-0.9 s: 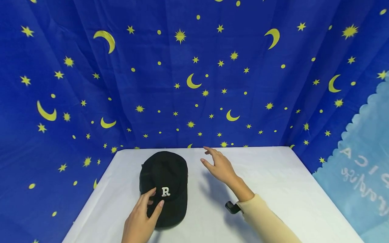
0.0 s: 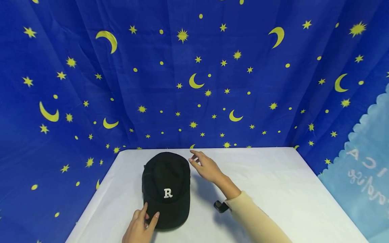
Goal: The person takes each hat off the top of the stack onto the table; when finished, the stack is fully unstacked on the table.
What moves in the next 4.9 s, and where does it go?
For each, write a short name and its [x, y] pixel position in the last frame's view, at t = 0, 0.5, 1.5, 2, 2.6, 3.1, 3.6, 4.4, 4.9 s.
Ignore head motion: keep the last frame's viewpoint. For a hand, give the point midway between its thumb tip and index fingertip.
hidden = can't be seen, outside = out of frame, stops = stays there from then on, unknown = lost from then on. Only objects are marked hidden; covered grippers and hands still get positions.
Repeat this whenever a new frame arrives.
black baseball cap with white R: [167, 189] [167, 189] [167, 190] [167, 189] [168, 186] [168, 183] [173, 177] [186, 171] [193, 172]
left hand: [150, 208] [147, 212] [147, 215] [146, 215] [147, 213] [147, 209] [152, 204] [167, 199] [176, 198]
right hand: [188, 155] [183, 158] [183, 165] [184, 166] [184, 162] [186, 154] [191, 150] [205, 144] [213, 144]

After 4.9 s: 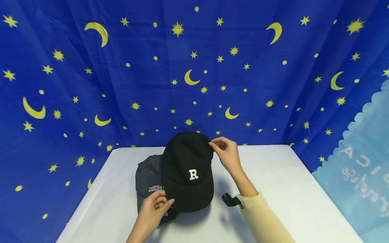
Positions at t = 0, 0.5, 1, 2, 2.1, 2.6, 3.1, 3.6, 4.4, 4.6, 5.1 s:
black baseball cap with white R: [188, 171] [197, 171] [204, 171] [222, 174] [224, 174] [230, 175] [236, 176] [242, 179] [254, 180] [256, 181] [264, 182]
left hand: [170, 198] [180, 199] [187, 200] [206, 200] [208, 200] [212, 198] [218, 199] [224, 200] [237, 202] [239, 202] [248, 206]
right hand: [209, 143] [218, 143] [224, 143] [241, 148] [242, 148] [251, 151] [257, 153] [263, 157] [274, 158] [277, 159] [283, 159]

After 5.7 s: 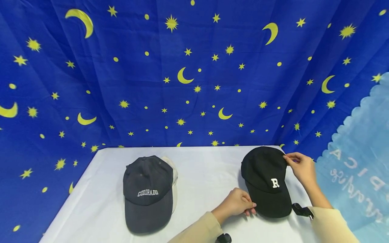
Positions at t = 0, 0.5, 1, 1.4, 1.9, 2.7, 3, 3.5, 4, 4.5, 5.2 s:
black baseball cap with white R: [267, 182] [273, 183] [274, 185] [273, 186] [273, 186] [273, 188] [273, 188] stops
left hand: [253, 207] [260, 208] [263, 210] [261, 210] [261, 210] [261, 210] [261, 210] [260, 210] [260, 209] [253, 202] [249, 199]
right hand: [284, 157] [290, 158] [290, 160] [289, 162] [289, 165] [287, 169] [288, 170] [289, 170] [288, 168] [271, 155] [248, 155]

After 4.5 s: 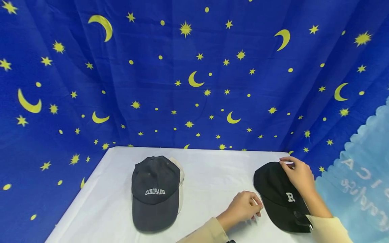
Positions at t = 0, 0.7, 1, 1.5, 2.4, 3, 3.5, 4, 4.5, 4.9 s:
left hand: [261, 207] [256, 204] [250, 200] [234, 196] [198, 193] [170, 196] [152, 197] [144, 208] [138, 211] [137, 211]
right hand: [280, 161] [256, 159] [247, 158] [234, 158] [212, 160] [196, 161] [186, 157] [177, 157] [176, 161] [173, 165]

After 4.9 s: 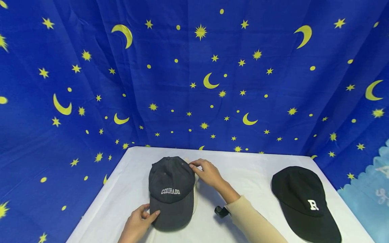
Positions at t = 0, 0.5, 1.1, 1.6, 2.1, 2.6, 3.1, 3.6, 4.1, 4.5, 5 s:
dark gray COLORADO baseball cap: [171, 192] [172, 192] [171, 191] [172, 188] [174, 184] [181, 180] [190, 180] [199, 179] [208, 178] [217, 179] [227, 181]
left hand: [153, 209] [150, 210] [150, 209] [151, 207] [153, 202] [161, 198] [169, 196] [179, 196] [189, 196] [198, 197] [208, 198]
right hand: [188, 165] [188, 168] [189, 167] [190, 162] [192, 158] [201, 155] [212, 154] [220, 153] [229, 153] [238, 154] [249, 158]

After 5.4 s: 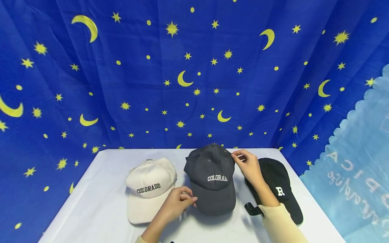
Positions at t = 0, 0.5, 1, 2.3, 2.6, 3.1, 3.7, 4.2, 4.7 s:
dark gray COLORADO baseball cap: [211, 178] [218, 181] [223, 183] [230, 185] [232, 186] [233, 185] [236, 186] stops
left hand: [194, 198] [201, 199] [207, 201] [213, 202] [214, 202] [215, 202] stops
right hand: [231, 155] [237, 159] [241, 161] [249, 164] [250, 165] [252, 165] [255, 166] stops

